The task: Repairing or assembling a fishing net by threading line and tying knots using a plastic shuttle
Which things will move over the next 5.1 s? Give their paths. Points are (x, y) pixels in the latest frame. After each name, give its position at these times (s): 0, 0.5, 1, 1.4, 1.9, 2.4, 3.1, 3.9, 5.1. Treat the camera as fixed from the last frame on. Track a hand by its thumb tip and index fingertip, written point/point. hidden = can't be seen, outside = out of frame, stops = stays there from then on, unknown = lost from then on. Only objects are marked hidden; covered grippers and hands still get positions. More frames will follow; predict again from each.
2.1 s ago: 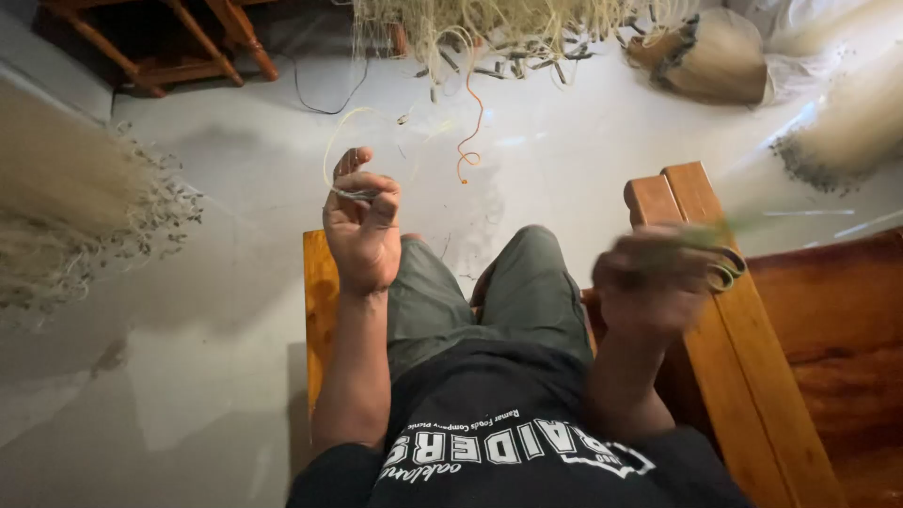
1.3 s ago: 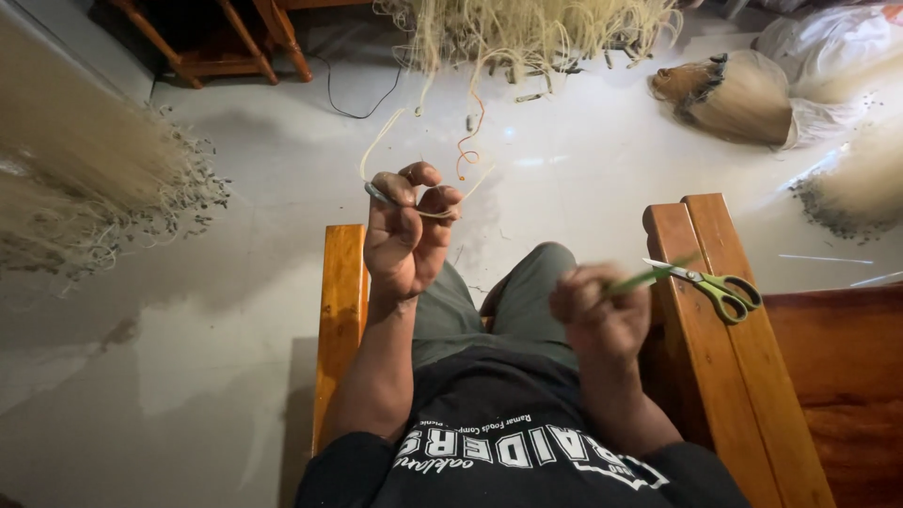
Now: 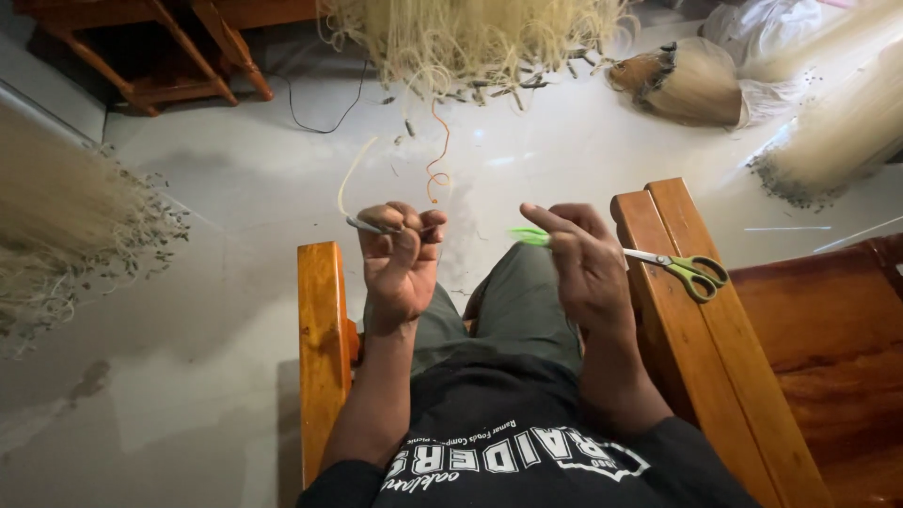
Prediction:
green plastic netting shuttle: (539, 237) (500, 213) (485, 200) (765, 261) (462, 330) (469, 228) (513, 335) (460, 314) (473, 367)
pale net line with metal sinkers: (365, 226) (378, 233) (436, 226) (400, 206) (356, 212) (360, 219) (376, 225) (355, 227) (391, 225)
left hand: (412, 234)/(394, 222) (427, 246)/(406, 236) (484, 235)/(462, 230) (448, 206)/(432, 205) (418, 220)/(382, 211) (410, 242)/(387, 219) (424, 228)/(405, 223) (393, 230)/(383, 226) (433, 243)/(427, 232)
right hand: (554, 229)/(526, 212) (516, 206)/(519, 195) (481, 212)/(490, 175) (723, 278)/(733, 266) (454, 358)/(428, 317) (477, 234)/(474, 216) (492, 294)/(495, 288) (454, 317)/(439, 303) (460, 360)/(446, 354)

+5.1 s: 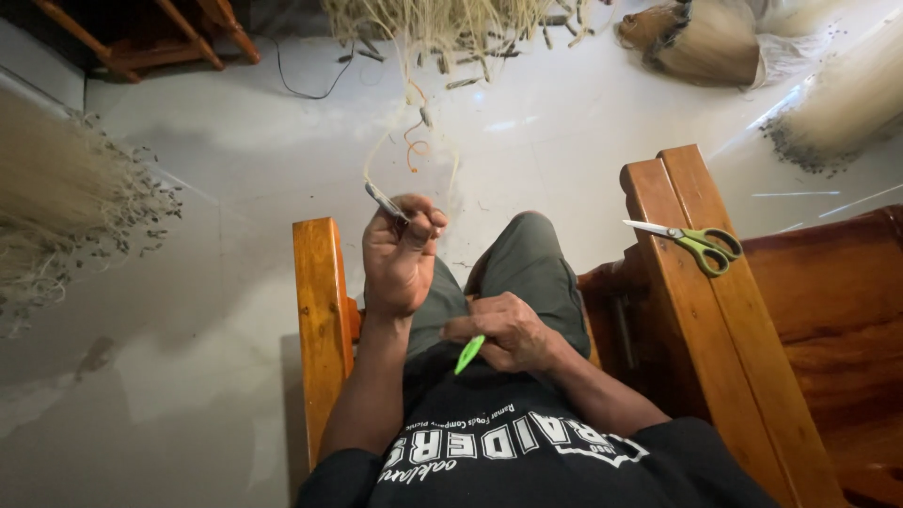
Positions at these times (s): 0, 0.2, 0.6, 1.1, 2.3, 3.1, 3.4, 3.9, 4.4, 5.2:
green plastic netting shuttle: (473, 349) (484, 350) (470, 379) (478, 180) (543, 215) (453, 337) (462, 198) (421, 203) (565, 215) (520, 303)
pale net line with metal sinkers: (384, 202) (356, 205) (344, 218) (342, 201) (353, 165) (352, 190) (341, 185) (383, 179) (373, 162) (374, 167)
left hand: (429, 221)/(423, 208) (399, 216)/(397, 217) (423, 237)/(387, 220) (378, 200)/(387, 212) (383, 172)/(391, 184) (431, 212)/(390, 204) (370, 186)/(380, 204) (406, 197)/(407, 202) (420, 173)/(406, 177) (433, 170)/(408, 188)
right hand: (459, 342)/(444, 336) (459, 346)/(444, 338) (466, 398)/(433, 337) (477, 180)/(480, 172) (529, 245)/(535, 214) (455, 375)/(429, 318) (470, 196)/(474, 177) (441, 224)/(447, 181) (555, 233)/(560, 220) (490, 303)/(476, 298)

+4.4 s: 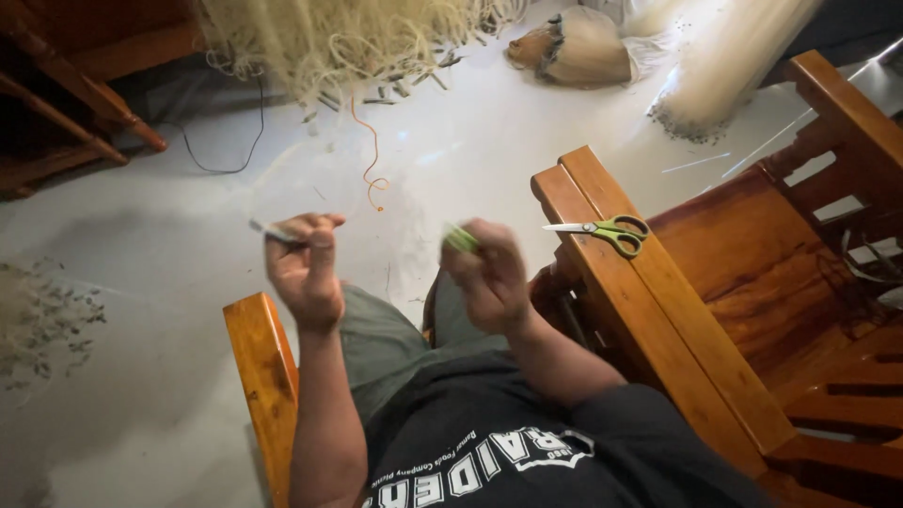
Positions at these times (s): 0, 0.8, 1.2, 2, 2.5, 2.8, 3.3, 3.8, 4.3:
green plastic netting shuttle: (461, 240) (446, 330) (386, 275) (346, 272) (412, 252) (403, 326) (464, 247) (396, 263) (350, 274)
pale net line with metal sinkers: (274, 230) (278, 234) (284, 236) (322, 238) (219, 253) (224, 254) (302, 234) (349, 230) (298, 248)
left hand: (325, 230)/(312, 237) (339, 223)/(318, 246) (310, 231)/(321, 237) (347, 252)/(350, 247) (272, 250)/(258, 261) (292, 238)/(268, 267) (354, 250)/(338, 242) (391, 234)/(385, 233) (339, 250)/(333, 245)
right hand: (459, 257)/(457, 246) (416, 338)/(403, 337) (402, 266)/(398, 249) (353, 266)/(344, 245) (411, 274)/(401, 258) (396, 340)/(392, 344) (480, 259)/(454, 239) (412, 282)/(421, 244) (621, 248)/(622, 228)

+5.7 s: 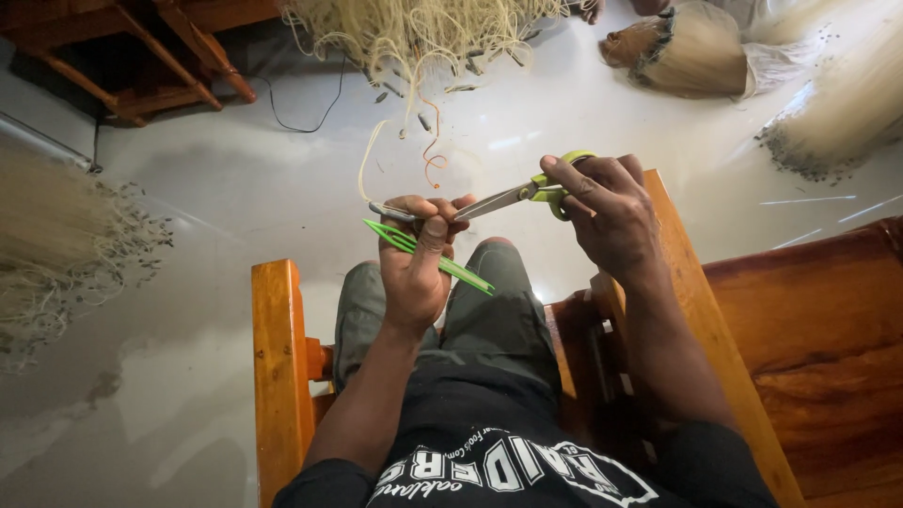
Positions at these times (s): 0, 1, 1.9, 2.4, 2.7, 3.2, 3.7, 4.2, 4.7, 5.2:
green plastic netting shuttle: (429, 257) (319, 289) (347, 257) (424, 187) (391, 206) (326, 172) (318, 189) (298, 195) (287, 197) (280, 193)
green-handled scissors: (536, 189) (508, 189) (465, 153) (591, 159) (529, 147) (458, 131) (442, 131) (377, 158) (335, 109) (325, 103)
pale net line with metal sinkers: (391, 212) (255, 243) (307, 179) (433, 118) (413, 155) (270, 129) (252, 141) (220, 178) (210, 186) (212, 182)
left hand: (438, 218)/(430, 215) (283, 250)/(278, 237) (315, 200)/(317, 181) (434, 160)/(452, 129) (384, 187)/(431, 149) (282, 130)/(299, 113) (249, 147)/(281, 155) (226, 173)/(257, 174) (213, 182)/(248, 180) (220, 178)/(254, 180)
right hand: (556, 189)/(545, 161) (482, 206)/(504, 164) (421, 154)/(461, 134) (527, 171)/(575, 149) (472, 172)/(517, 147) (414, 172)/(452, 140) (410, 176)/(441, 141) (424, 180)/(393, 140) (407, 125)/(367, 91) (401, 122)/(357, 88)

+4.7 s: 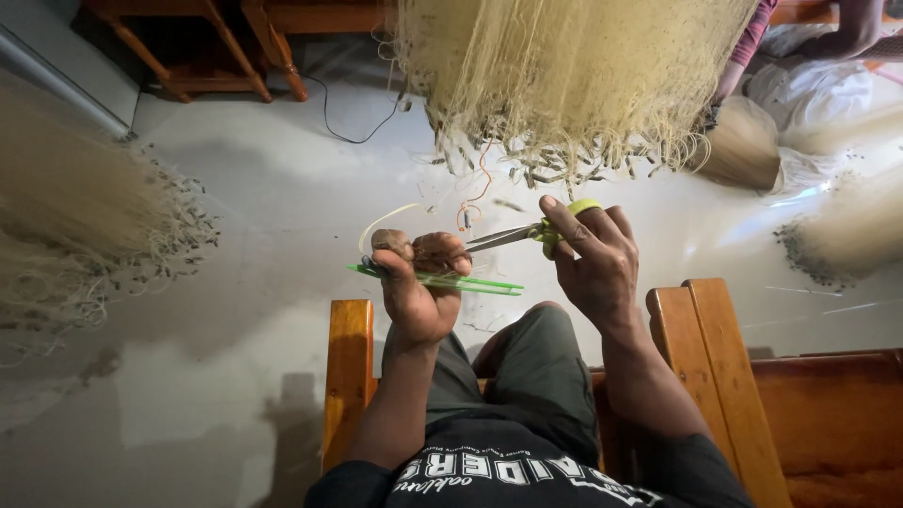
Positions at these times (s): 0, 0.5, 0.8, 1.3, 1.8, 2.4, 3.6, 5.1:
green plastic netting shuttle: (440, 279) (444, 280) (444, 281) (413, 265) (350, 265) (435, 270) (653, 185) (633, 189)
green-handled scissors: (536, 231) (537, 230) (538, 231) (634, 245) (711, 366) (723, 358) stops
pale net line with metal sinkers: (372, 257) (384, 260) (386, 260) (350, 240) (290, 229) (393, 235) (377, 253) (398, 257)
left hand: (377, 255)/(404, 255) (395, 259)/(418, 260) (397, 259)/(420, 264) (359, 228)/(384, 234) (290, 228)/(309, 223) (411, 232)/(411, 233) (378, 257)/(387, 251) (467, 259)/(421, 249)
right hand: (558, 229)/(544, 204) (556, 228)/(539, 202) (554, 227)/(539, 204) (633, 261)/(643, 227) (716, 382)/(724, 364) (535, 293)/(535, 278) (649, 222)/(627, 201) (617, 207)/(596, 192)

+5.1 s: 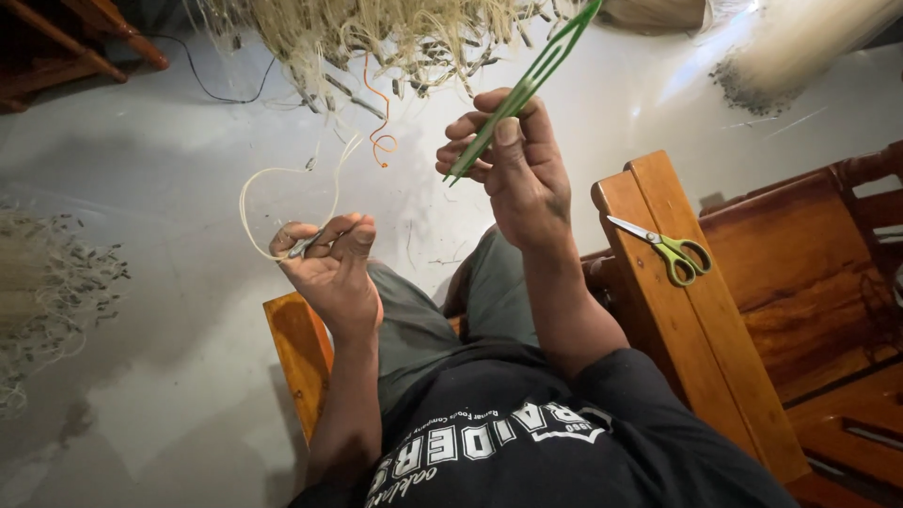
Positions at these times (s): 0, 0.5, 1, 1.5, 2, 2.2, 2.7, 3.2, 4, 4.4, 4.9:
green plastic netting shuttle: (519, 96) (568, 100) (580, 104) (501, 144) (475, 153) (475, 154) (449, 168) (434, 171) (347, 136) (397, 215) (215, 148)
pale net line with metal sinkers: (285, 253) (284, 245) (250, 250) (287, 226) (321, 223) (324, 225) (289, 227) (343, 226) (305, 220) (319, 241) (233, 236)
left hand: (368, 227)/(311, 232) (355, 225)/(303, 231) (325, 236)/(271, 238) (353, 220)/(297, 214) (420, 232)/(342, 209) (398, 218)/(339, 213) (347, 209)/(298, 215) (409, 217)/(363, 215) (347, 211)/(317, 209) (364, 246)/(342, 234) (264, 215)/(243, 218)
right hand: (506, 124)/(481, 110) (562, 111)/(549, 94) (588, 109)/(586, 83) (508, 147)/(505, 118) (469, 172)/(464, 143) (466, 174)/(462, 146) (457, 171)/(442, 154) (441, 178)/(429, 155) (522, 182)/(502, 176) (624, 109)/(601, 108) (563, 192)/(548, 195)

